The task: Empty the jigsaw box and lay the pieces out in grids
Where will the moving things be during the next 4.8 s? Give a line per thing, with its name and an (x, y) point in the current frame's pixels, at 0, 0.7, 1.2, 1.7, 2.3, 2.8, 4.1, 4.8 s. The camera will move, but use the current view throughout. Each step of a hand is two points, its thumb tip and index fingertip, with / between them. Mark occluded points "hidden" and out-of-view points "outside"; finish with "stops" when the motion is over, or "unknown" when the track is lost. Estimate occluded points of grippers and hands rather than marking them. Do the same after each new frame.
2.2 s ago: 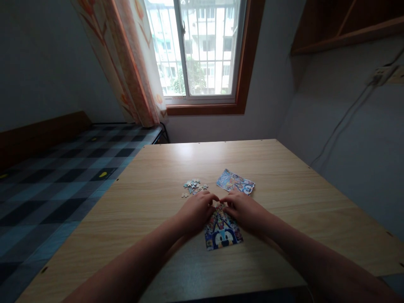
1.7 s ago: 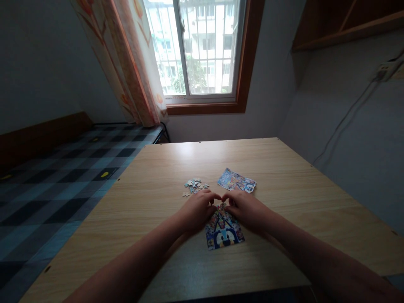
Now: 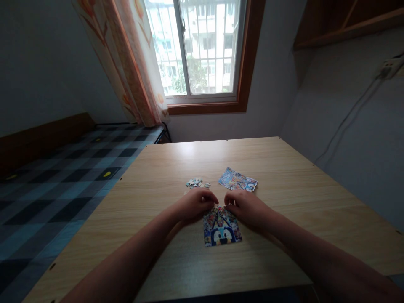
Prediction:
left hand: (212, 204)/(218, 205) (216, 210)/(223, 205) (217, 208)/(220, 209) (217, 208)/(221, 208) (215, 205)/(217, 207) (193, 177)/(195, 179) (193, 180)/(194, 181) (208, 213)/(208, 212)
right hand: (229, 207)/(227, 208) (225, 198)/(223, 199) (224, 195)/(219, 191) (230, 209)/(228, 210) (231, 214)/(228, 214) (225, 209)/(219, 202) (227, 210)/(224, 208) (227, 217)/(227, 214)

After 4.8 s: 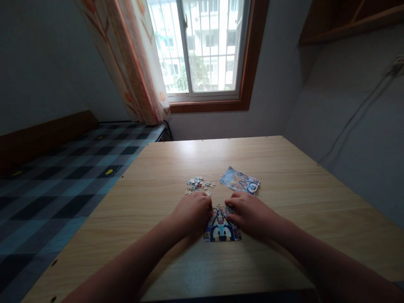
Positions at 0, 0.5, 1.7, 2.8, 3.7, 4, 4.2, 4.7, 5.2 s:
small dark jigsaw fragment: hidden hidden hidden (215, 201) (217, 194) (219, 195) (216, 192) (218, 193) hidden
left hand: (209, 212)/(209, 212) (211, 210)/(209, 209) (219, 204)/(218, 204) (215, 196)/(215, 200) (216, 190)/(216, 193) (220, 194)/(220, 198) (215, 189)/(214, 193) (219, 190)/(218, 196) (194, 182)/(193, 185)
right hand: (229, 218)/(228, 214) (228, 213)/(221, 208) (226, 206)/(222, 208) (227, 198)/(226, 202) (224, 192)/(222, 193) (220, 198)/(222, 204) (222, 197)/(223, 202) (222, 197)/(222, 202) (236, 199)/(227, 204)

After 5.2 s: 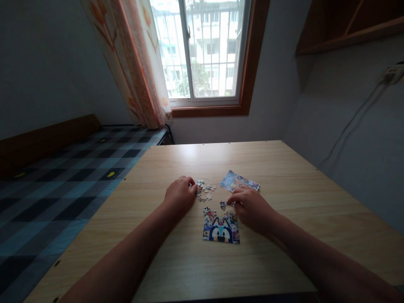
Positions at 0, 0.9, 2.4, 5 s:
left hand: (195, 185)/(194, 188) (202, 207)/(205, 211) (213, 200)/(214, 192) (215, 195)/(203, 202)
right hand: (236, 202)/(227, 207) (228, 216)/(213, 216) (234, 194)/(225, 187) unknown

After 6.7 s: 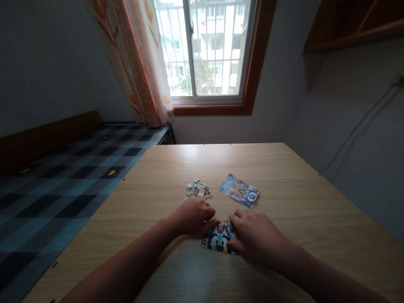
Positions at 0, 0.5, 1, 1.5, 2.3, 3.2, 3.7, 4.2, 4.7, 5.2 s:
partly assembled cartoon jigsaw: (220, 237) (222, 233) (222, 233) (222, 233) (223, 231) stops
left hand: (217, 222)/(205, 223) (217, 230)/(206, 227) (216, 231)/(206, 229) (219, 228)/(207, 227) (219, 226)/(220, 221) (214, 228)/(211, 223) (214, 228)/(213, 222) (212, 222)/(213, 223) (215, 220)/(213, 221) (216, 219)/(213, 219)
right hand: (231, 243)/(234, 231) (233, 235)/(226, 210) (230, 217)/(224, 220) (234, 203)/(226, 201) (224, 209)/(215, 195) (226, 237)/(225, 224) (226, 238)/(225, 222) (227, 241)/(221, 220) (228, 240)/(221, 220) (225, 224)/(224, 224)

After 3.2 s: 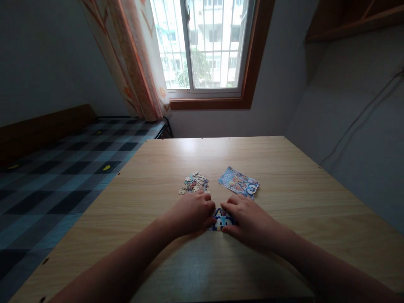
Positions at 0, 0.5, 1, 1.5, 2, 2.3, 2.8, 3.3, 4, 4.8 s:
left hand: (213, 221)/(209, 216) (212, 221)/(211, 216) (210, 215)/(211, 216) (213, 213)/(212, 214) (214, 212)/(212, 212) (212, 211)/(215, 215) (212, 209)/(213, 211) (212, 205)/(212, 207) (211, 204)/(212, 207) (210, 201)/(213, 204)
right hand: (224, 230)/(224, 217) (225, 231)/(223, 215) (225, 234)/(220, 213) (226, 233)/(219, 213) (224, 217)/(222, 217) (225, 218)/(224, 220) (224, 218)/(224, 220) (223, 219)/(222, 222) (222, 221)/(223, 226) (221, 218)/(222, 223)

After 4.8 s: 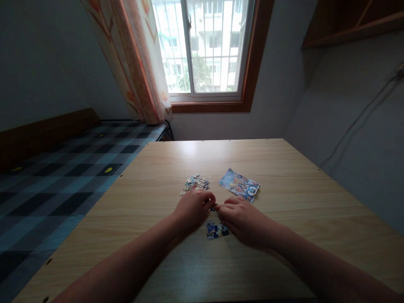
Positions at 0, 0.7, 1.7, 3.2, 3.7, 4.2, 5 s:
left hand: (211, 202)/(214, 205) (206, 194)/(206, 198) (221, 216)/(219, 211) (212, 193)/(215, 193) (203, 187)/(204, 187) (212, 206)/(223, 210) (199, 185)/(200, 187)
right hand: (222, 219)/(223, 224) (222, 219)/(222, 223) (228, 205)/(227, 209) (226, 198)/(226, 203) (241, 197)/(233, 201) (236, 200)/(223, 200) (229, 203)/(225, 205)

